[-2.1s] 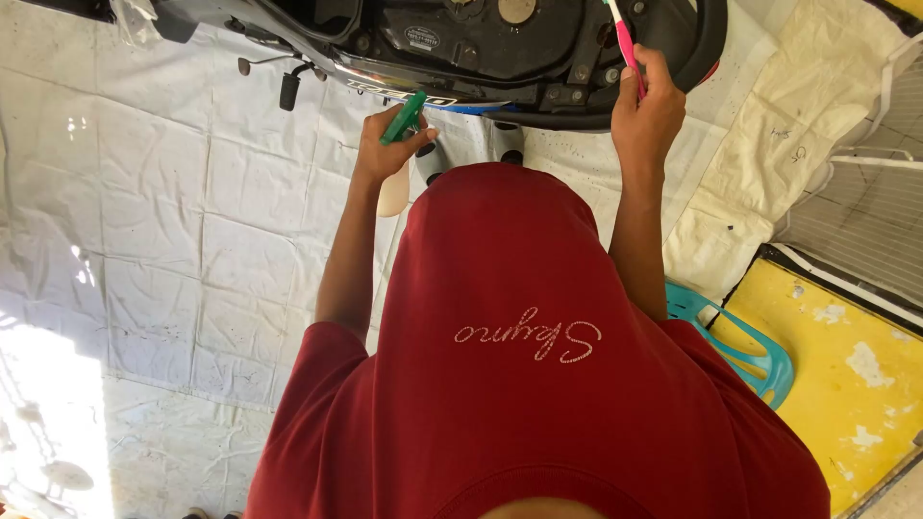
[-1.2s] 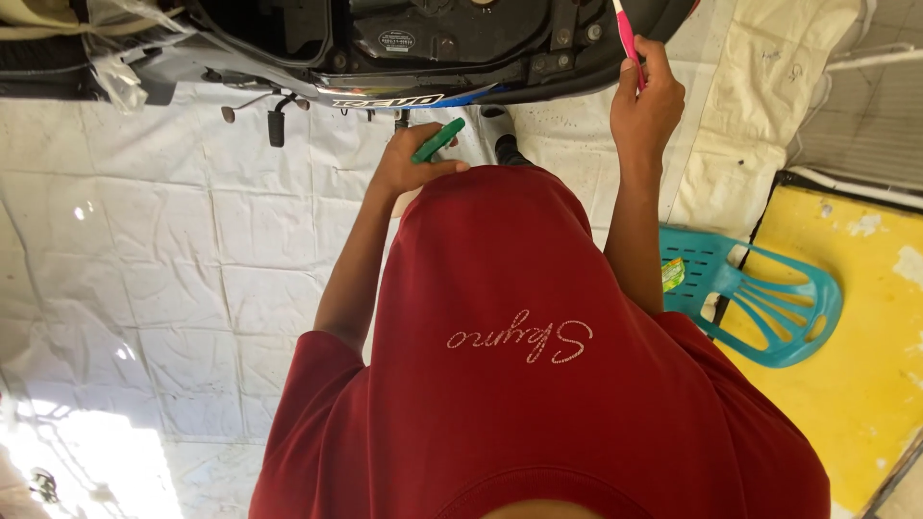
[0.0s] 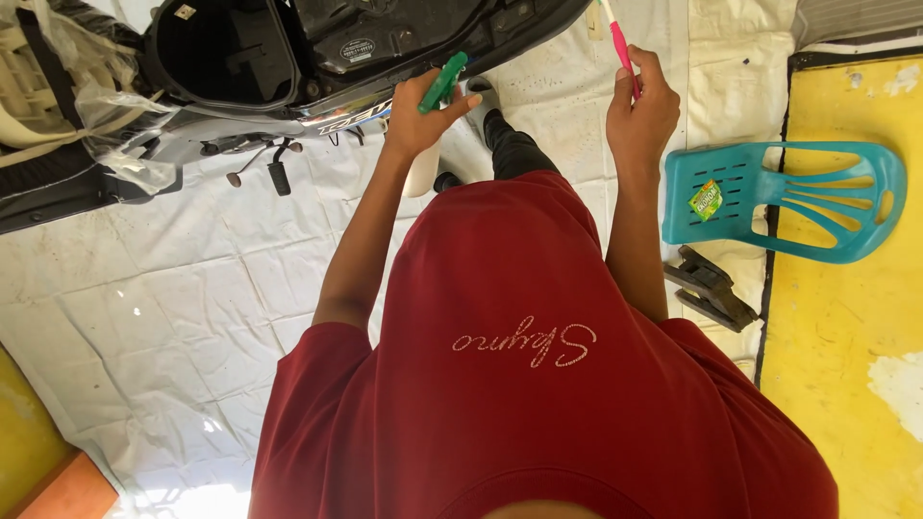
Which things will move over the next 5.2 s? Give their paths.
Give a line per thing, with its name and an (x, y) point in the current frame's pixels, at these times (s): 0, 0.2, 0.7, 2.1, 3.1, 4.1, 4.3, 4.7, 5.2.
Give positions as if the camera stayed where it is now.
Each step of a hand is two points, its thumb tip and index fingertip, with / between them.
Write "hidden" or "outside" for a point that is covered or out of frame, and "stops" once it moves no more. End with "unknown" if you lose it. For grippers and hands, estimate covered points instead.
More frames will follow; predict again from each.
white spray bottle with green trigger head: (437, 94) (440, 92) (438, 105) (423, 129) (451, 65) (443, 73) (438, 67) (442, 52) (438, 47)
pink and white toothbrush: (620, 42) (620, 45) (598, 28) (560, 31) (593, 22) stops
left hand: (478, 101)/(458, 100) (475, 98)/(460, 101) (470, 105)/(452, 115) (463, 140)/(441, 130) (485, 79)/(461, 85) (484, 80)/(469, 78) (473, 67)/(452, 78) (481, 61)/(465, 61) (476, 58)/(457, 54)
right hand: (625, 72)/(628, 51) (625, 76)/(627, 55) (610, 55)/(607, 30) (576, 51)/(572, 28) (611, 44)/(606, 22) (602, 38)/(599, 17) stops

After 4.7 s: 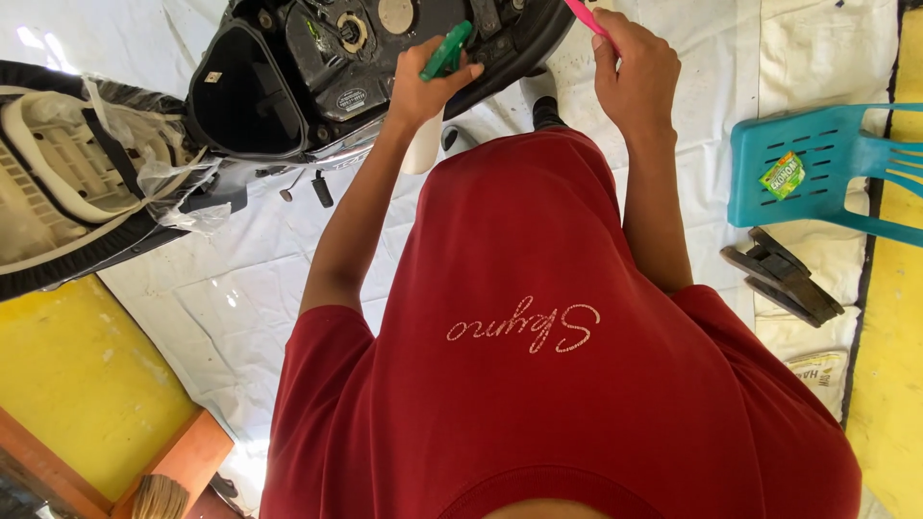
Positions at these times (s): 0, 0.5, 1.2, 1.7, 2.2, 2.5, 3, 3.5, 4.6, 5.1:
white spray bottle with green trigger head: (438, 62) (436, 57) (443, 47) (445, 47) (443, 47) (445, 43) (427, 48) (438, 48) (434, 98) (419, 111)
left hand: (478, 68)/(463, 69) (475, 64)/(457, 62) (478, 50)/(463, 53) (483, 56)/(464, 55) (482, 61)/(462, 60) (479, 60)/(470, 49) (462, 58)/(460, 32) (478, 58)/(470, 58) (475, 95)/(461, 71) (455, 102)/(444, 79)

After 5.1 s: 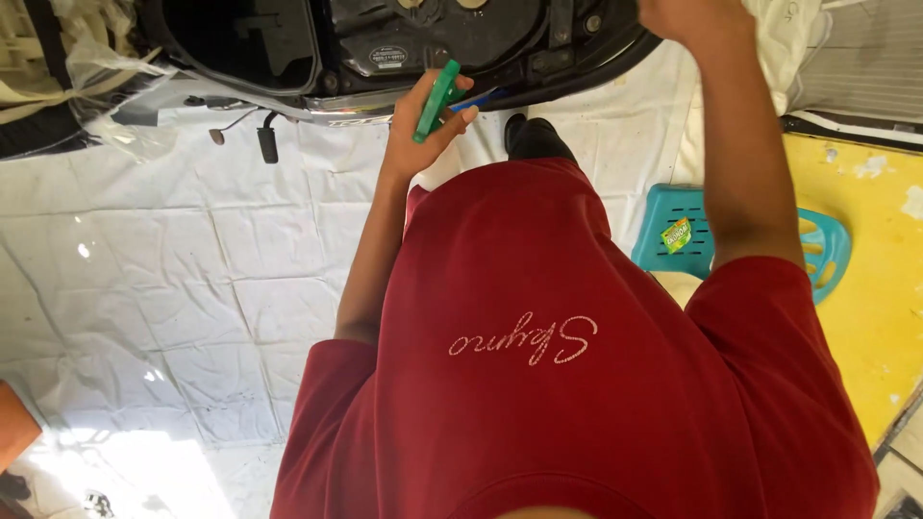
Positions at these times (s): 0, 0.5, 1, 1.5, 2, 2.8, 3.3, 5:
white spray bottle with green trigger head: (431, 114) (409, 115) (417, 112) (411, 122) (399, 114) (394, 126) (399, 129) (404, 125)
pink and white toothbrush: hidden (556, 5) (515, 22) (502, 46) (499, 42) (514, 35) (521, 35) (535, 50)
left hand: (471, 111)/(464, 84) (453, 112)/(443, 90) (456, 113)/(449, 89) (448, 115)/(440, 90) (440, 110)/(430, 90) (433, 113)/(420, 93) (434, 118)/(421, 94) (443, 117)/(431, 95)

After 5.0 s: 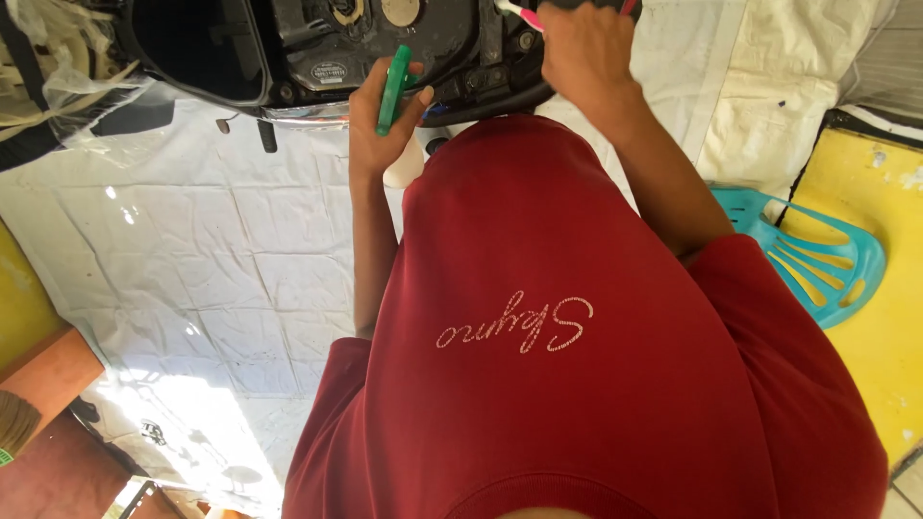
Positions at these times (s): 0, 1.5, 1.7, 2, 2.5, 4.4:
white spray bottle with green trigger head: (391, 104) (393, 119) (391, 125) (388, 125) (385, 119) (383, 129)
pink and white toothbrush: (531, 17) hidden outside (540, 13) (533, 75) hidden
left hand: (432, 94)/(418, 71) (430, 107)/(417, 79) (427, 109)/(415, 87) (425, 112)/(409, 91) (420, 107)/(404, 84) (417, 115)/(399, 90)

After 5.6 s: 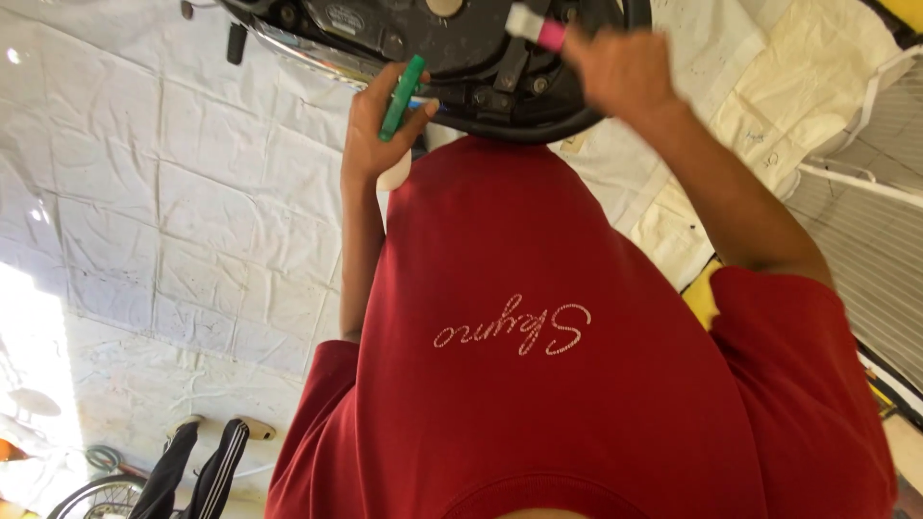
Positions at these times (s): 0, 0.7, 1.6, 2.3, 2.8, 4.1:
pink and white toothbrush: (552, 35) (560, 43) (584, 2) (541, 85) (546, 74) outside
right hand: (585, 33)/(578, 17) (588, 56)/(580, 35) (601, 17)/(600, 0) (574, 72)/(570, 66) (577, 63)/(576, 57) (593, 10)/(604, 19)

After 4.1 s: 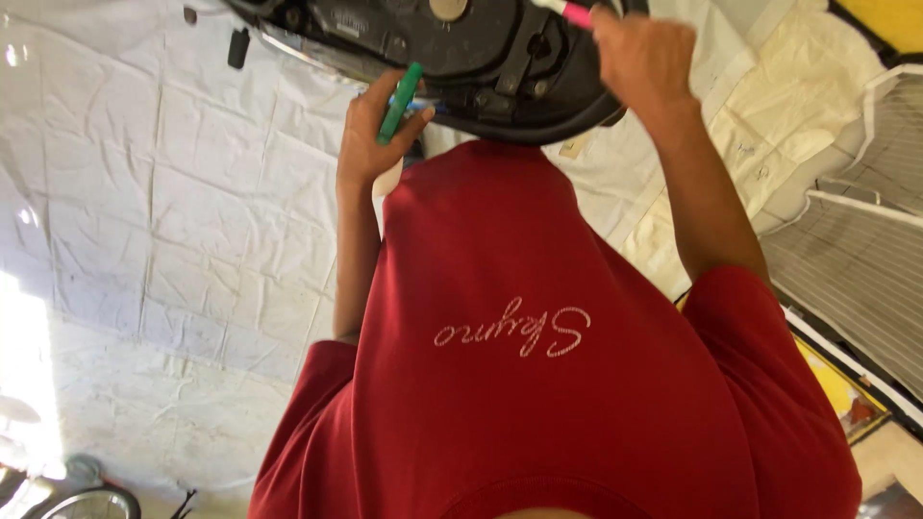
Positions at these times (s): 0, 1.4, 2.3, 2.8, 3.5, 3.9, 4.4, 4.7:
white spray bottle with green trigger head: (395, 114) (392, 114) (389, 117) (384, 118) (381, 120) (382, 116) (379, 113) (369, 118)
pink and white toothbrush: (577, 14) (584, 15) (538, 51) (521, 59) (545, 7) (518, 59) (538, 7) (495, 7)
left hand: (429, 113)/(418, 86) (424, 114)/(414, 79) (419, 115)/(407, 78) (416, 114)/(402, 81) (414, 114)/(402, 84) (411, 112)/(399, 78) (411, 117)/(401, 88) (411, 113)/(398, 87)
right hand: (588, 32)/(599, 41) (595, 32)/(610, 43) (566, 46)/(567, 36) (555, 42)/(557, 41) (557, 24)/(571, 29) (552, 44)/(563, 50) (554, 33)/(553, 32) (517, 19)/(520, 20)

